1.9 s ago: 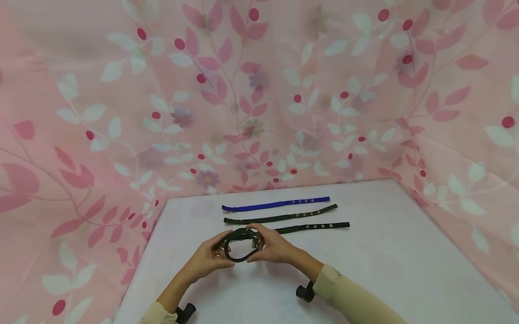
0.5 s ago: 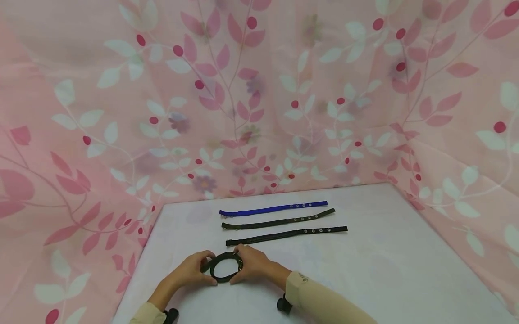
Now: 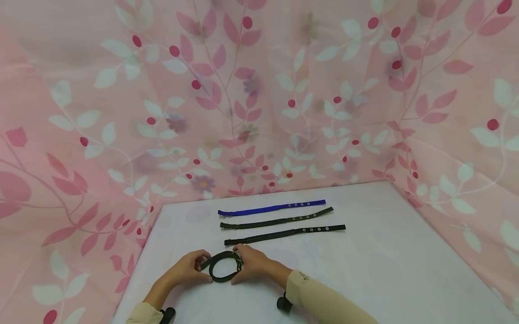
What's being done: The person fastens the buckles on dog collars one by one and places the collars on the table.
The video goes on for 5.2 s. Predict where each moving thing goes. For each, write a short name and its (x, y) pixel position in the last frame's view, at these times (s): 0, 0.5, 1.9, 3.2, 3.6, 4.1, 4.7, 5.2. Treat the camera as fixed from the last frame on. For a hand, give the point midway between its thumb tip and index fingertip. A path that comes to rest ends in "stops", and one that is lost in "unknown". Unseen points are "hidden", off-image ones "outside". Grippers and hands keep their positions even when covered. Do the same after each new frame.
left hand: (209, 271) (205, 260) (234, 239) (231, 244) (229, 239) (227, 238) (222, 230) (219, 224)
right hand: (230, 267) (240, 264) (303, 240) (323, 233) (324, 241) (326, 238) (329, 230) (330, 224)

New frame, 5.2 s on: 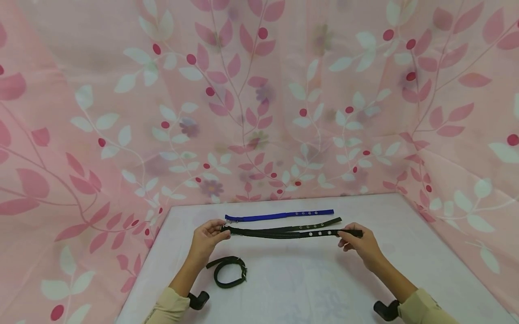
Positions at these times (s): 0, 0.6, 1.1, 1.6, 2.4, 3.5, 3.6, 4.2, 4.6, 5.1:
black dog collar: (290, 235) (288, 260) (288, 255) (286, 265) (292, 276) (286, 268) (286, 268) (288, 271) stops
left hand: (226, 229) (230, 235) (234, 231) (235, 231) (252, 235) (275, 245) (276, 245) (284, 252) stops
right hand: (338, 235) (341, 235) (330, 231) (322, 235) (313, 238) (286, 247) (285, 247) (284, 245) (285, 248) (286, 250)

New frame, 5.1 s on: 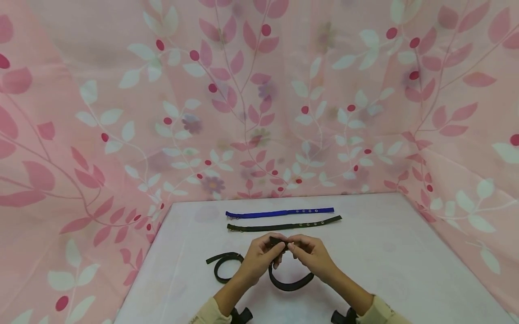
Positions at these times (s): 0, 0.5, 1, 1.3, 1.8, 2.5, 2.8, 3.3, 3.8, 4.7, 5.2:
black dog collar: (290, 268) (289, 271) (290, 269) (289, 265) (289, 262) (291, 258) (292, 259) (295, 259) (294, 257) (284, 252) (285, 255)
left hand: (285, 245) (287, 247) (280, 242) (272, 235) (256, 225) (242, 217) (243, 217) (247, 221) (281, 252) stops
right hand: (286, 247) (281, 250) (284, 253) (284, 254) (284, 252) (285, 252) (286, 254) (289, 254) (289, 248) (289, 243) (297, 232)

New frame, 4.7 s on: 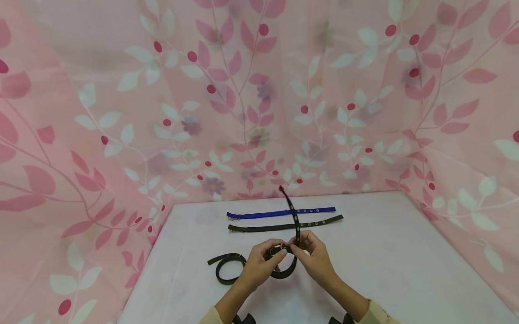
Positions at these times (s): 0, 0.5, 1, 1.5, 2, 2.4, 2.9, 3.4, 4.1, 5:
black dog collar: (285, 253) (287, 256) (285, 258) (283, 255) (275, 253) stops
left hand: (285, 250) (283, 251) (284, 253) (278, 248) (268, 240) (269, 242) (272, 246) (276, 246) (268, 237) (270, 235)
right hand: (290, 244) (298, 232) (296, 229) (305, 220) (291, 241) (290, 250) (283, 252) (280, 250) (278, 245) (274, 246)

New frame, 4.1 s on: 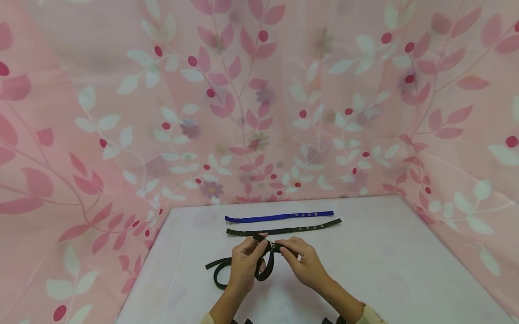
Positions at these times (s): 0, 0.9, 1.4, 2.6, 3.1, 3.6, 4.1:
black dog collar: (268, 255) (270, 256) (272, 257) (282, 255) (282, 255) (287, 254) (289, 251)
left hand: (266, 240) (269, 238) (265, 236) (234, 218) (233, 219) (246, 225) (284, 254)
right hand: (277, 248) (272, 249) (275, 248) (276, 254) (277, 255) (285, 247) (290, 239)

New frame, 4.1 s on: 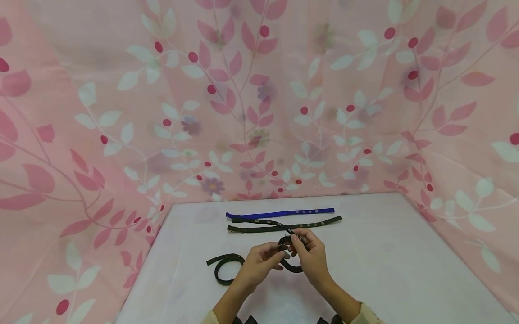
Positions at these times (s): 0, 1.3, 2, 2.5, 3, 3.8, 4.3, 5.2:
black dog collar: (289, 248) (282, 258) (278, 259) (274, 255) (271, 256) (271, 260) stops
left hand: (284, 251) (275, 251) (274, 251) (268, 247) (266, 248) (270, 254) stops
right hand: (290, 236) (296, 228) (292, 230) (288, 238) (286, 251) (285, 259) (280, 260) (275, 252)

